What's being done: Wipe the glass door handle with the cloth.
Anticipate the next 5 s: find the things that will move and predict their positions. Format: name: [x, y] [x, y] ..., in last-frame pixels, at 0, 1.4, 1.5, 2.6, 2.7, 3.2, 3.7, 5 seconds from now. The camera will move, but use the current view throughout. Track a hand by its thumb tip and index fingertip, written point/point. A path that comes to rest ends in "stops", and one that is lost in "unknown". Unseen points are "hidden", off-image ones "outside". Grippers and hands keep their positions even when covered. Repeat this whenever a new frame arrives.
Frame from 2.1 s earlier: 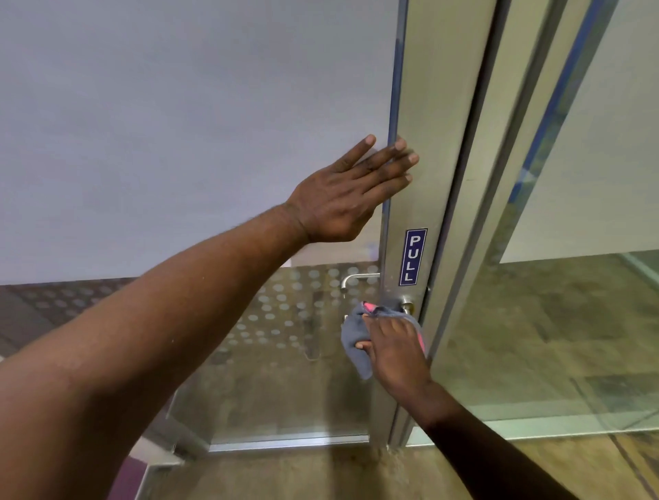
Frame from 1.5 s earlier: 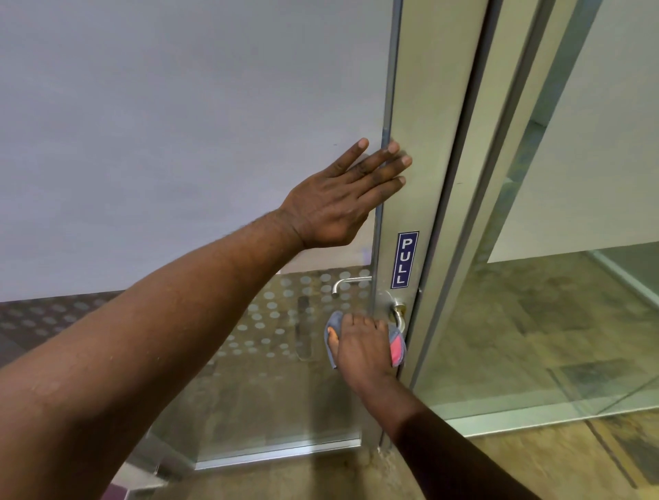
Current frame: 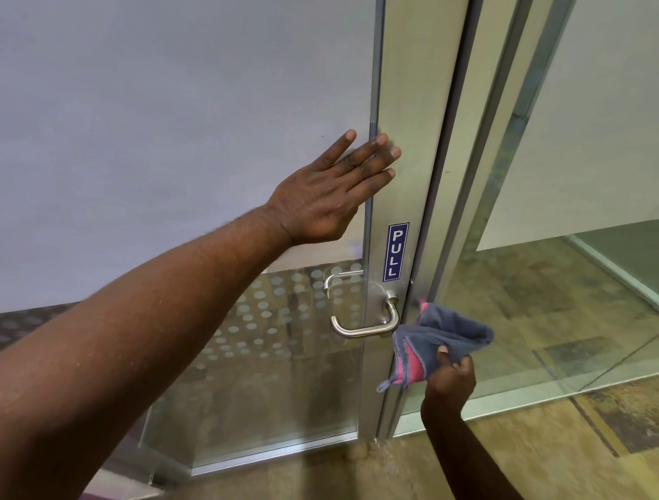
grey and pink cloth: [435, 340] [414, 358] [421, 360] [435, 390] [429, 384] [405, 337] [403, 316] [407, 310]
right hand: [441, 350]/[442, 348] [446, 343]/[427, 345] [468, 342]/[429, 336] [438, 376]/[430, 364] [443, 381]/[442, 376] [415, 327]/[414, 320] [382, 336]/[395, 309] [392, 317]/[402, 294]

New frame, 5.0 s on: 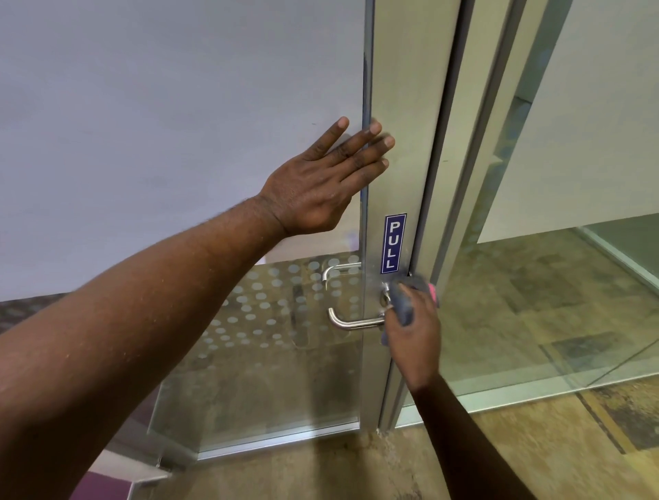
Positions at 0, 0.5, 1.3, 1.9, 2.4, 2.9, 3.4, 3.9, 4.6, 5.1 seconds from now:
grey and pink cloth: [405, 302] [399, 306] [385, 328] [410, 322] [335, 317] [368, 324] [394, 311] [407, 340] [383, 286] [377, 276]
right hand: [389, 309]/[400, 285] [393, 305]/[397, 285] [396, 331]/[389, 308] [408, 331]/[408, 310] [313, 355]/[311, 320] [366, 377]/[352, 340] [385, 328]/[385, 306] [409, 336]/[399, 320] [406, 282]/[398, 262] [374, 279]/[402, 254]

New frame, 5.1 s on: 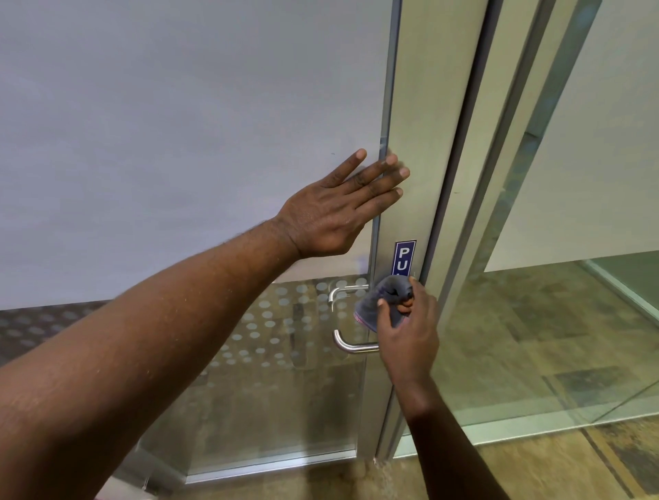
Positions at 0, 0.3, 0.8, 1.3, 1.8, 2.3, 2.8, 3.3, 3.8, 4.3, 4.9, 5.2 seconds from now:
grey and pink cloth: [385, 300] [393, 291] [407, 230] [398, 283] [394, 303] [433, 329] [398, 327] [405, 348] [391, 381] [406, 322] [344, 337] [362, 349]
right hand: [382, 302]/[411, 279] [383, 299]/[405, 270] [403, 243]/[419, 206] [393, 297]/[401, 274] [387, 321]/[396, 301] [432, 338]/[449, 324] [400, 329]/[411, 310] [413, 344]/[415, 330] [384, 395]/[386, 375] [407, 344]/[425, 329] [331, 402]/[323, 349] [366, 416]/[350, 366]

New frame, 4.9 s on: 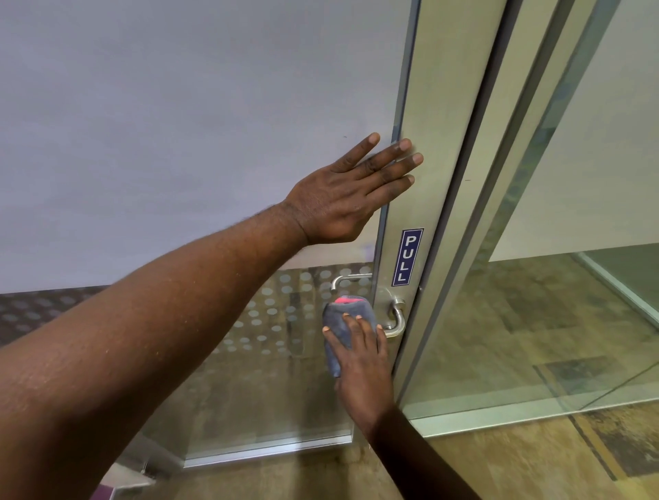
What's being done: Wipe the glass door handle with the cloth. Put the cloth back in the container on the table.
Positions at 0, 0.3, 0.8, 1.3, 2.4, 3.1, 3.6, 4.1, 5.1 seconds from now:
grey and pink cloth: [348, 325] [365, 337] [427, 340] [458, 306] [550, 443] outside hidden hidden hidden
left hand: [373, 183]/[406, 160] [373, 187]/[410, 160] [374, 187]/[413, 160] [456, 388]/[476, 298] [521, 418]/[521, 371] outside unknown
right hand: [334, 389]/[327, 337] [368, 402]/[354, 354] [423, 358]/[432, 332] [485, 307]/[456, 278] [633, 450]/[592, 388] unknown

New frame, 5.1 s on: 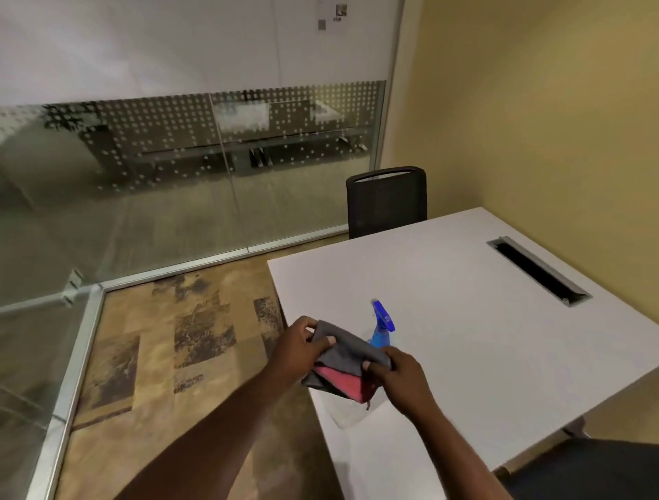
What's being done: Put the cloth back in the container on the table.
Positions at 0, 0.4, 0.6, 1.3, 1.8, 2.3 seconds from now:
grey and pink cloth: [344, 361] [360, 357] [359, 363] [355, 362] [353, 376] [350, 366]
left hand: [332, 338]/[323, 331] [340, 343]/[338, 326] [348, 363]/[350, 345] [349, 387]/[348, 366] [340, 376]/[345, 357] [338, 369]/[328, 345]
right hand: [367, 364]/[371, 371] [374, 363]/[373, 363] [372, 370]/[368, 372] [348, 389]/[345, 364] [352, 388]/[351, 377] [346, 372]/[341, 361]

